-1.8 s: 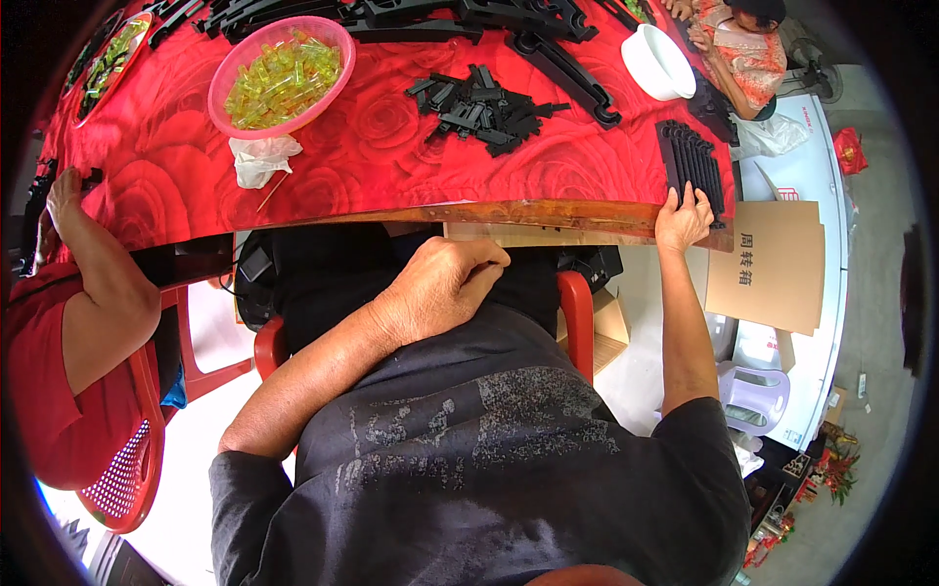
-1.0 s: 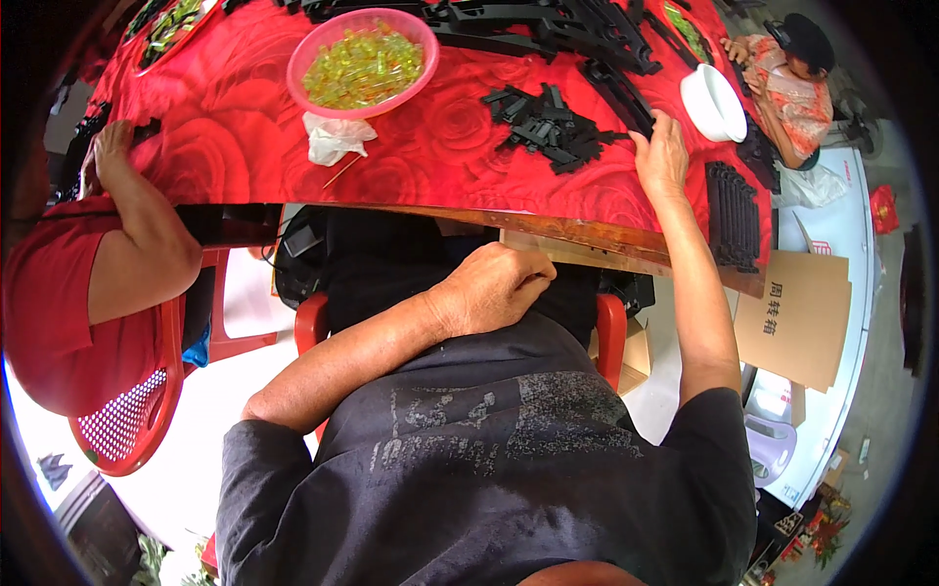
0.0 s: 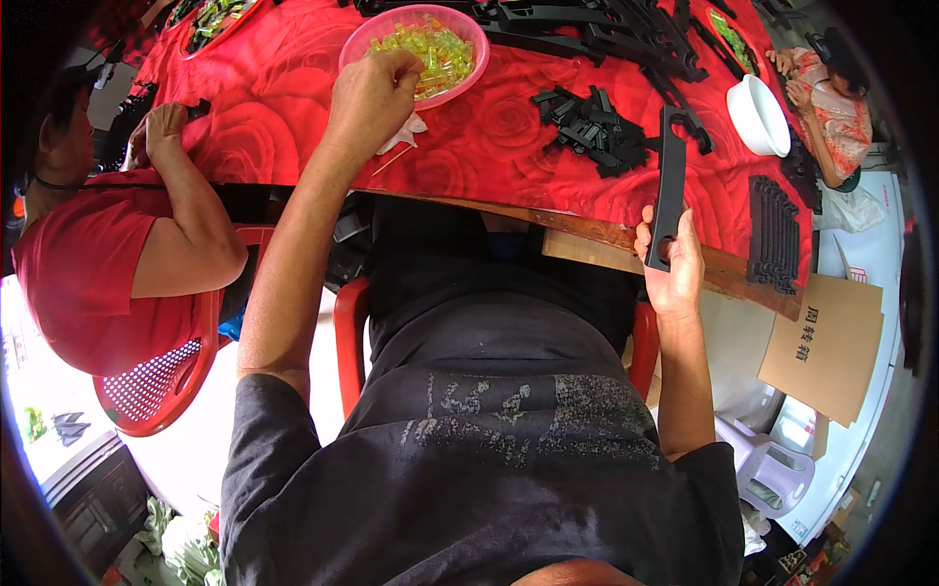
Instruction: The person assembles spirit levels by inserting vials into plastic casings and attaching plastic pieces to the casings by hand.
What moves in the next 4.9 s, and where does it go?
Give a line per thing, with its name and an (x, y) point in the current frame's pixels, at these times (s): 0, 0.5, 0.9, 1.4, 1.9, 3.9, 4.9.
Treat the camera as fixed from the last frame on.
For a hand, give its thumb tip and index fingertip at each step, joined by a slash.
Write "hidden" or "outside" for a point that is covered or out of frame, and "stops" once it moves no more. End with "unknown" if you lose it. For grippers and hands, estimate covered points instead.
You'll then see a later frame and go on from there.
black plastic level casing: (668, 188) (654, 197) (645, 199) (621, 200) (590, 214) (594, 214) (576, 206)
yellow-green level vial: hidden hidden hidden (562, 168) (589, 206) (591, 213) (568, 203)
left hand: (410, 70)/(416, 67) (439, 74)/(443, 59) (444, 48)/(438, 42) (556, 137)/(564, 129) (586, 190)/(583, 175) (482, 79)/(480, 67) (443, 51)/(449, 46)
right hand: (691, 210)/(660, 198) (647, 215)/(637, 203) (641, 212)/(627, 191) (630, 218)/(605, 197) (604, 223)/(580, 208) (607, 227)/(583, 215) (587, 209)/(565, 207)

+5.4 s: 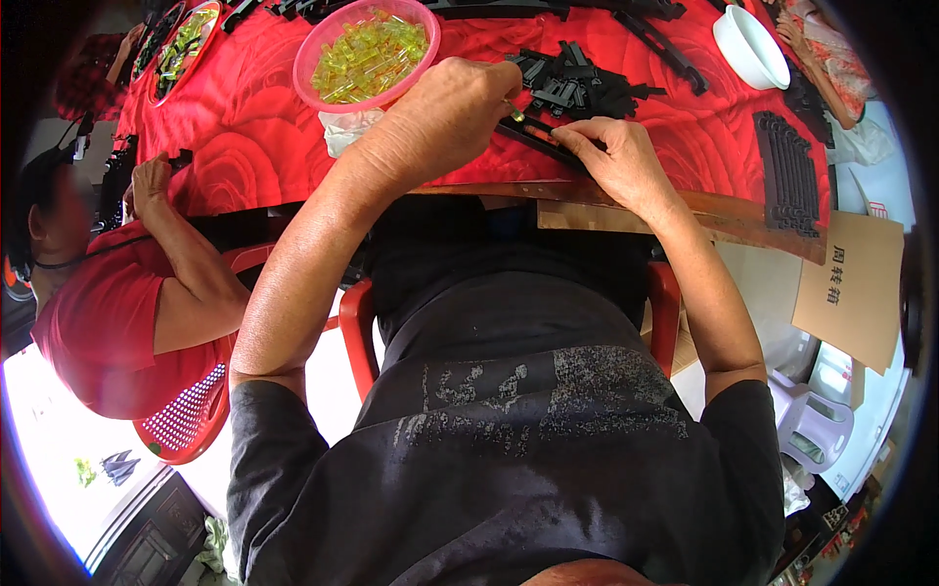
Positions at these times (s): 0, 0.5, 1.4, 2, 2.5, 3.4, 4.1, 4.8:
yellow-green level vial: (515, 113) (522, 120) (527, 121) (530, 125) hidden hidden hidden hidden
left hand: (504, 104)/(507, 94) (513, 114)/(518, 103) (515, 116)/(519, 110) (519, 116)/(528, 106) (519, 117)/(526, 110) (544, 125)/(551, 118) (550, 135)/(560, 125) (541, 123)/(546, 116)
right hand: (563, 133)/(559, 130) (566, 132)/(567, 122) (562, 156)/(557, 136) (561, 158)/(556, 137) (561, 155)/(558, 138) (563, 156)/(570, 143) (563, 153)/(577, 142) (559, 152)/(579, 118)

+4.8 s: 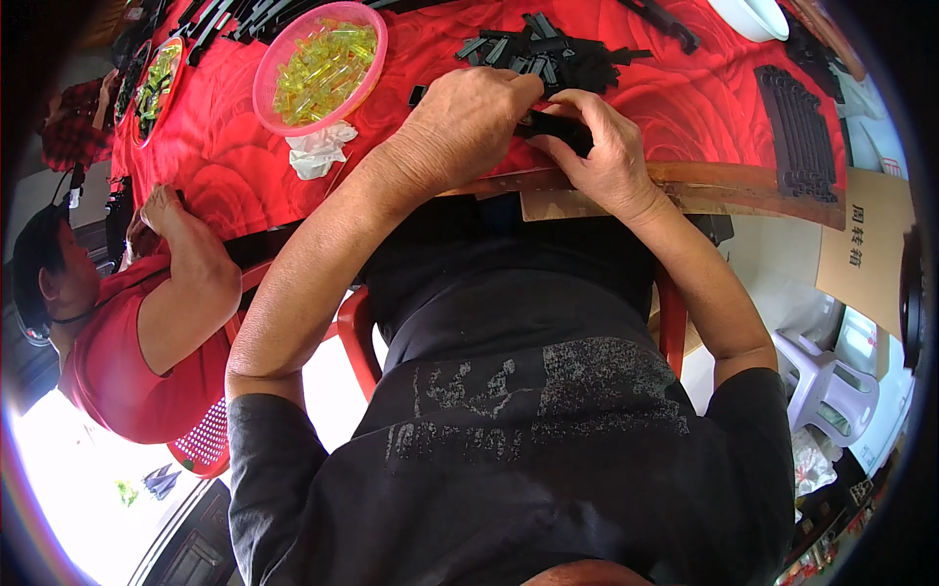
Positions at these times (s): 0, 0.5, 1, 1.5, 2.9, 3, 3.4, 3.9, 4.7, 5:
black plastic level casing: (525, 123) (513, 123) (514, 123) (509, 116) (527, 108) (526, 109) (553, 125) (559, 146) (552, 190) (547, 197)
yellow-green level vial: hidden hidden hidden hidden (543, 106) (542, 106) (558, 119) (553, 126) (554, 174) (549, 181)
yellow-green level vial: hidden hidden hidden (472, 97) (491, 115) (488, 110) (523, 94) (540, 105) (555, 145) (550, 147)
left hand: (513, 108)/(517, 100) (522, 123)/(539, 107) (521, 150)/(545, 106) (449, 94)/(450, 89) (467, 107)/(482, 110) (463, 103)/(480, 106) (493, 89)/(509, 89) (511, 98)/(523, 98) (531, 138)/(541, 140) (527, 142)/(537, 140)
right hand: (540, 135)/(555, 97) (538, 139)/(552, 96) (538, 139)/(557, 98) (547, 140)/(547, 108) (553, 138)/(544, 114) (553, 139)/(545, 115) (558, 140)/(558, 132) (548, 140)/(542, 128) (545, 186)/(539, 174) (541, 188)/(537, 176)

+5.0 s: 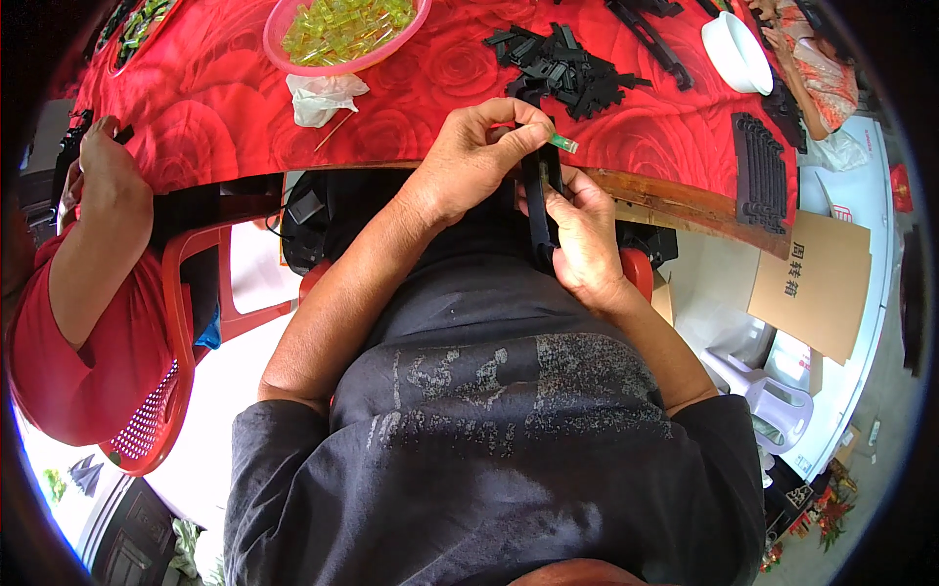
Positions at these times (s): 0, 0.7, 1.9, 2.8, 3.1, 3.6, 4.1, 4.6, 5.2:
black plastic level casing: (540, 190) (540, 193) (512, 109) (525, 122) (526, 122) (515, 121) (514, 117) (516, 119) (506, 115)
yellow-green level vial: (562, 142) (557, 147) (485, 104) (526, 117) (528, 119) hidden hidden hidden hidden
left hand: (545, 133)/(548, 134) (542, 137)/(547, 137) (469, 85)/(471, 87) (517, 106)/(526, 97) (518, 108)/(525, 101) unknown
right hand: (536, 181)/(533, 169) (539, 175)/(531, 176) (543, 116)/(530, 101) (544, 139)/(550, 108) (538, 138)/(550, 111) (539, 138)/(542, 117) (538, 136)/(534, 118) stops

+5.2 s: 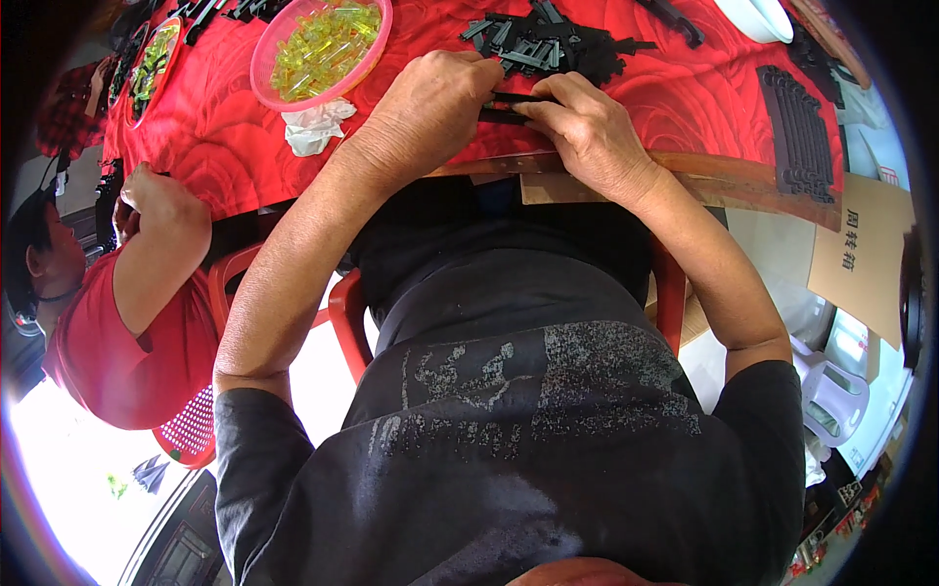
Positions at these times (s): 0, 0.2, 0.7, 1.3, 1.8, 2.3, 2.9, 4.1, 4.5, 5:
black plastic level casing: (499, 107) (496, 108) (488, 107) (493, 109) (496, 109) (505, 110) (513, 112) (508, 116) (504, 110) (517, 112)
yellow-green level vial: hidden hidden (479, 97) (487, 101) hidden hidden hidden hidden (496, 74) (426, 73)
left hand: (480, 92)/(484, 85) (480, 93)/(484, 85) (472, 87)/(476, 76) (479, 94)/(478, 89) (482, 97)/(484, 88) (498, 99)/(504, 91) (513, 102)/(517, 95) (511, 130)/(523, 102) (477, 74)/(479, 59) (426, 65)/(432, 52)
right hand: (541, 122)/(525, 108) (540, 119)/(525, 107) (541, 120)/(529, 106) (538, 123)/(531, 108) (536, 123)/(533, 110) (535, 124)/(535, 111) (533, 125)/(544, 94) (538, 126)/(545, 91) (538, 123)/(543, 93) (564, 135)/(574, 105)

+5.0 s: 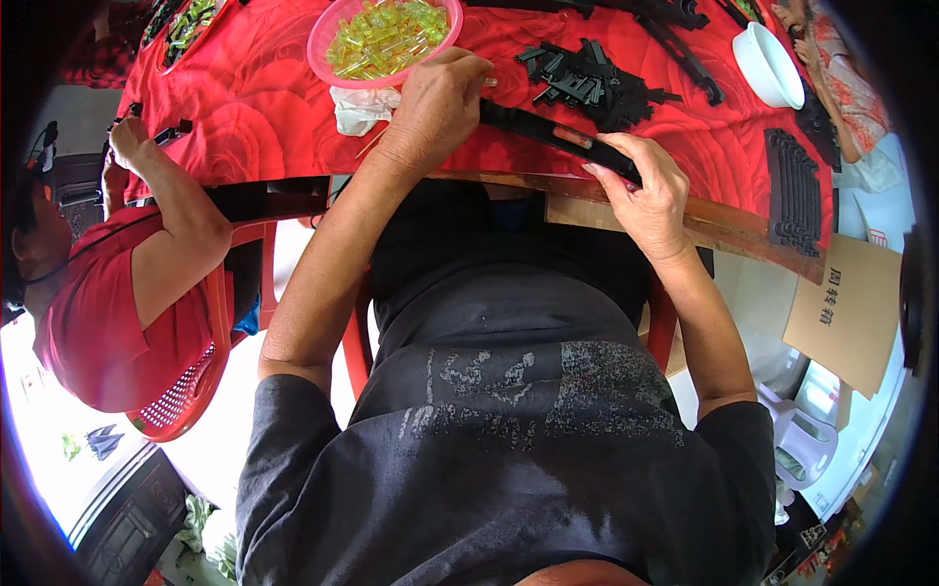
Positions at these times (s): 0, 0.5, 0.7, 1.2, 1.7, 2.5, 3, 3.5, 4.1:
black plastic level casing: (555, 136) (557, 147) (541, 168) (548, 187) (547, 189) (551, 189) (544, 186) (536, 178) (542, 190)
yellow-green level vial: (489, 82) (480, 106) stops
left hand: (481, 76)/(489, 65) (488, 118)/(469, 96) (495, 120)/(504, 128) (517, 133)/(524, 133) (547, 156)/(545, 158) (559, 184)/(553, 160) (550, 190)/(552, 163) (553, 206)/(550, 177) (554, 217)/(524, 159)
right hand: (592, 165)/(608, 139) (594, 182)/(611, 150) (578, 207)/(589, 167) (585, 222)/(563, 187) (574, 216)/(571, 190) (570, 235)/(576, 184) (566, 236)/(574, 189) (558, 221)/(566, 184) (583, 244)/(584, 194)

